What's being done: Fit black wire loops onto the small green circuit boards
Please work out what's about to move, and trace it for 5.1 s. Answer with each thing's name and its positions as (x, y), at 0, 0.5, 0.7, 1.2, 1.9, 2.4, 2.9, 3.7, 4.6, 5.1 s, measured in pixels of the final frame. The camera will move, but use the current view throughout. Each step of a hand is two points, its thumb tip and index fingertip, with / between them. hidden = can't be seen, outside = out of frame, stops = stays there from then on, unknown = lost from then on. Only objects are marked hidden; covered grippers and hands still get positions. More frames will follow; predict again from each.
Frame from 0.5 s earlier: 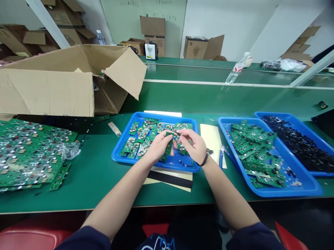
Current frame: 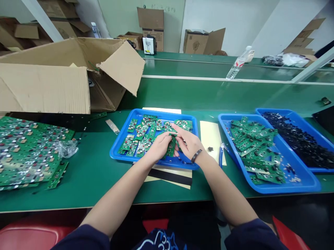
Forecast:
small green circuit board: (172, 144) (172, 145) (172, 144) (169, 141) (168, 143) (170, 148) (174, 131) (175, 136) stops
black wire loop strip: (196, 156) (195, 155) (194, 155) (197, 152) (202, 150) (198, 154) (186, 154) (182, 158) stops
left hand: (173, 138)/(181, 137) (175, 138)/(183, 137) (175, 137)/(182, 139) (171, 131)/(174, 138) (173, 131)/(172, 144) (180, 140)/(173, 154) (171, 135)/(175, 127) (170, 136)/(178, 131) (171, 137)/(175, 126) (174, 141)/(177, 130)
right hand: (178, 138)/(170, 123) (178, 137)/(171, 125) (178, 137)/(171, 125) (179, 134)/(176, 130) (182, 134)/(178, 136) (181, 134)/(175, 135) (183, 135)/(180, 123) (177, 137)/(173, 138) (176, 137)/(176, 134) (175, 140)/(174, 134)

